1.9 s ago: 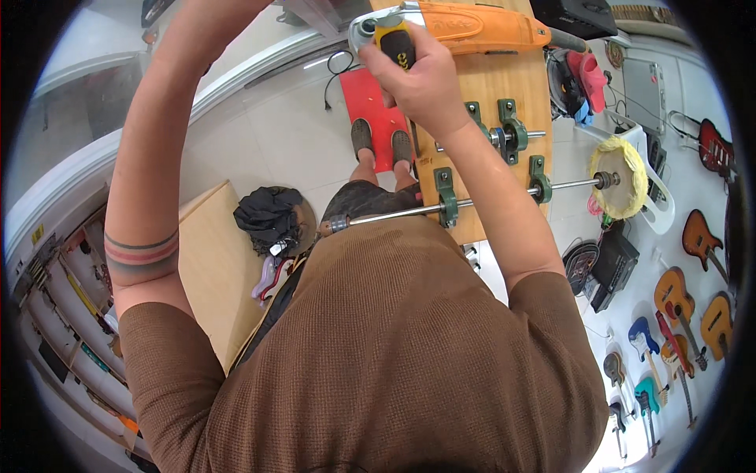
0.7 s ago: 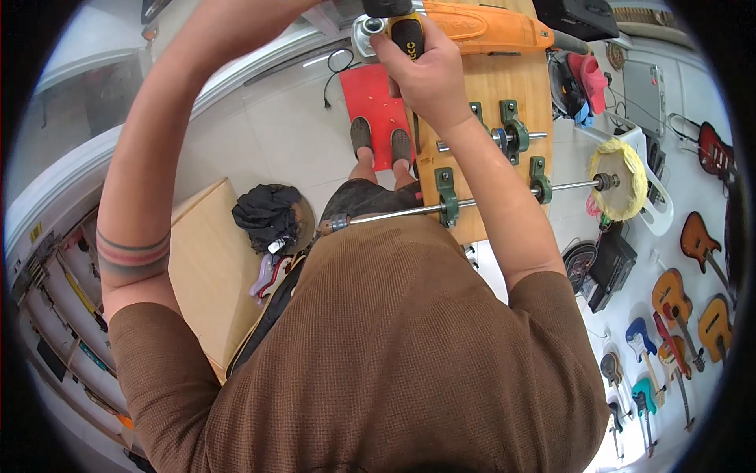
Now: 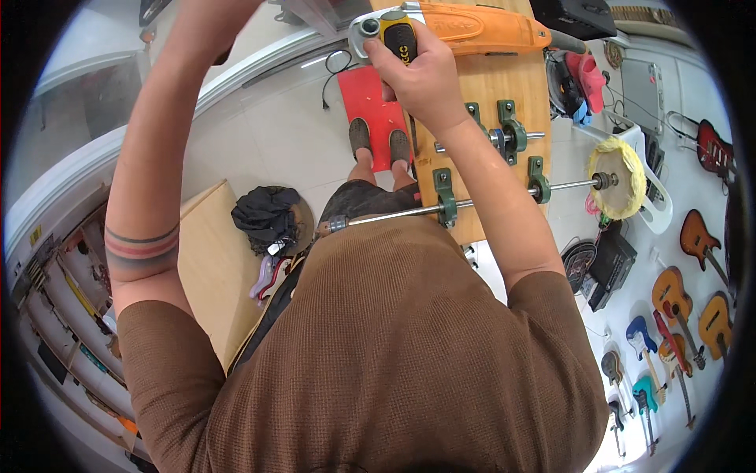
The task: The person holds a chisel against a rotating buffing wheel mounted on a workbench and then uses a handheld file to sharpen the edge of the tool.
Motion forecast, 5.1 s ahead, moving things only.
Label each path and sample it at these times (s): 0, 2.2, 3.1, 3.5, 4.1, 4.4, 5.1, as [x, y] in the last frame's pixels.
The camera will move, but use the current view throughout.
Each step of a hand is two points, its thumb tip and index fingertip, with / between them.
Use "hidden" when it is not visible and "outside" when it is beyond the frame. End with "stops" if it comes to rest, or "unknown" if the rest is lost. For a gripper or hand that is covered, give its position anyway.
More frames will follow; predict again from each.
black rubber mallet: [222, 56] [205, 63] [325, 19] [379, 11] hidden hidden [374, 10]
right hand: [369, 52]/[380, 47] [370, 40]/[383, 44] [377, 35]/[387, 39] [383, 53]/[391, 53] [385, 38]/[394, 43] [381, 36]/[390, 37] [371, 52]/[382, 50]

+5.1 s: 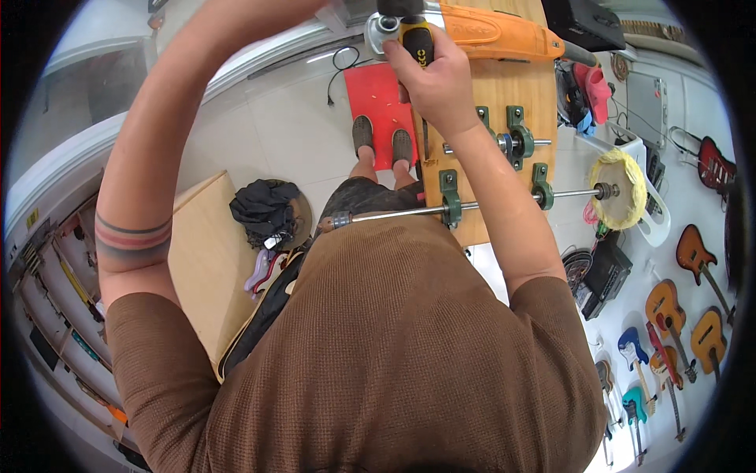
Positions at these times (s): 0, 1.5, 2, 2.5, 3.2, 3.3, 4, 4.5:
yellow and black screwdriver: [419, 58] [428, 40] [498, 70] [523, 96] [315, 180] [309, 183] [254, 168] [244, 179]
black rubber mallet: [395, 7] hidden [324, 43] [356, 36] [233, 186] [231, 195] [213, 187] [204, 194]
left hand: outside outside [368, 59]/[350, 32] [406, 55]/[379, 23] [264, 188]/[248, 160] [256, 189]/[243, 170] [221, 176]/[218, 173] [214, 184]/[211, 182]
right hand: [387, 49]/[398, 47] [402, 18]/[420, 11] [517, 17]/[512, 26] [572, 57]/[563, 59] [285, 186]/[249, 129] [286, 196]/[251, 147] [438, 156]/[450, 160] [428, 170]/[433, 165]

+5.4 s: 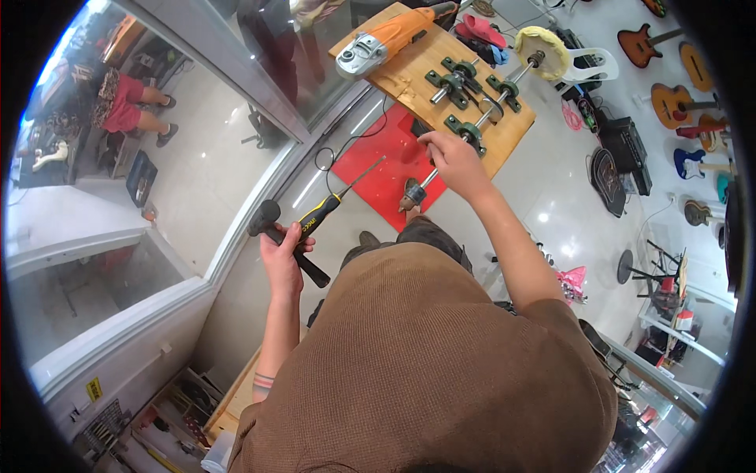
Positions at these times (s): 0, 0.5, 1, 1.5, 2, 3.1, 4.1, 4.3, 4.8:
yellow and black screwdriver: [324, 209] [353, 140] [346, 109] [375, 60] [382, 51] [375, 56] [379, 60] stops
black rubber mallet: [282, 240] [298, 146] [298, 99] [337, 33] [348, 35] [292, 44] [298, 56] [315, 50] [353, 40]
left hand: [295, 222]/[285, 227] [322, 133]/[307, 135] [319, 92]/[307, 92] [365, 38]/[351, 35] [375, 25]/[361, 22] [327, 1]/[326, 9] [319, 5]/[320, 15] [327, 12]/[326, 23] [332, 25]/[331, 32]
right hand: [431, 152]/[423, 147] [341, 157]/[334, 124] [326, 120]/[335, 104] [361, 70]/[358, 54] [367, 55]/[362, 39] [361, 60]/[365, 51] [364, 66]/[362, 57] stops

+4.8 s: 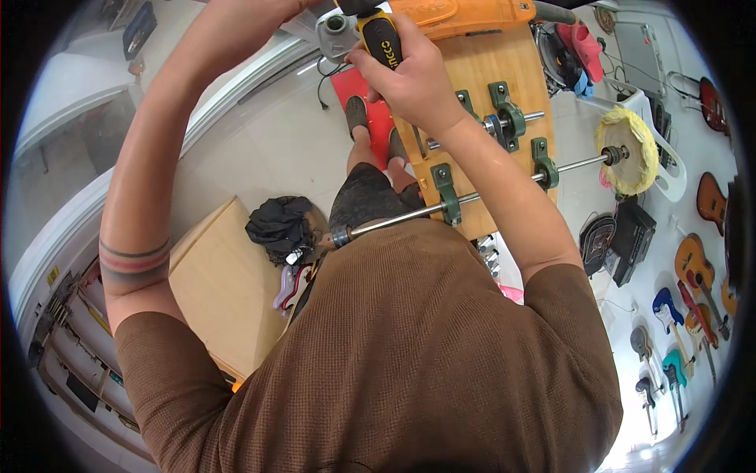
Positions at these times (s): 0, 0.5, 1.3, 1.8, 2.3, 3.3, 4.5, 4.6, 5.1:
yellow and black screwdriver: [386, 54] [386, 55] [392, 42] [388, 45] [386, 46] [386, 56] [374, 45] stops
black rubber mallet: [353, 5] [200, 63] hidden hidden [203, 59] hidden hidden hidden hidden
right hand: [354, 58]/[366, 37] [352, 43]/[368, 19] [357, 35]/[376, 14] [356, 37]/[372, 18] [356, 41]/[371, 20] [359, 50]/[373, 21] [338, 35]/[352, 10] [341, 33]/[353, 9] [345, 35]/[357, 12]

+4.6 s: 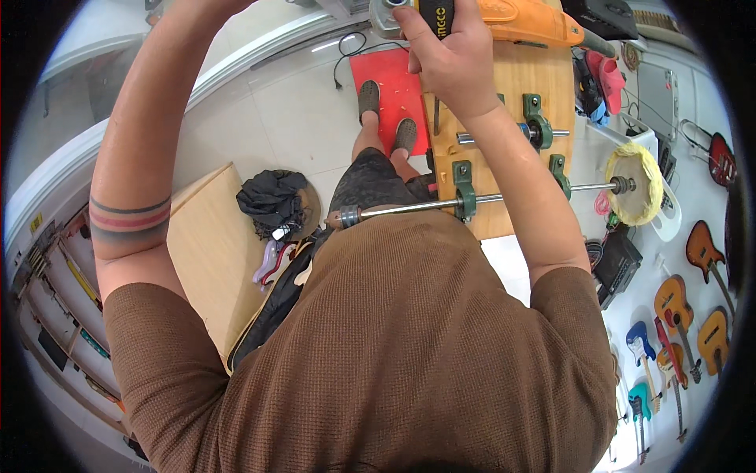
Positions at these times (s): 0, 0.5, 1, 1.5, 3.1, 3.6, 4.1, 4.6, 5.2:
yellow and black screwdriver: [437, 27] [436, 28] [437, 31] [433, 32] [424, 34] [424, 35] [423, 47] [451, 58] [426, 29]
black rubber mallet: hidden hidden hidden [231, 7] [229, 9] [222, 10] [225, 17] [228, 23] [234, 34]
right hand: [404, 9]/outside [407, 12]/outside [409, 17]/outside [407, 20]/[423, 2] [398, 27]/outside [399, 27]/outside [396, 39]/[422, 4] [413, 42]/[453, 5] [396, 7]/outside

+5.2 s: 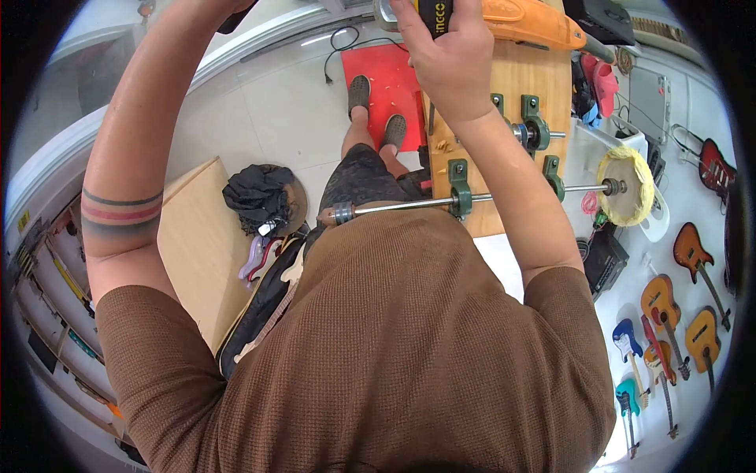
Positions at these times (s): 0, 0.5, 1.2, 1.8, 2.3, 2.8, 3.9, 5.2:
yellow and black screwdriver: [435, 26] [438, 24] [449, 30] [449, 30] [445, 29] [456, 27] [431, 30] [436, 32]
black rubber mallet: [235, 19] [232, 14] [227, 5] hidden hidden [210, 3] hidden hidden
right hand: [406, 1]/outside outside [420, 1]/outside [420, 3]/outside [420, 5]/outside outside [407, 8]/outside [409, 8]/outside

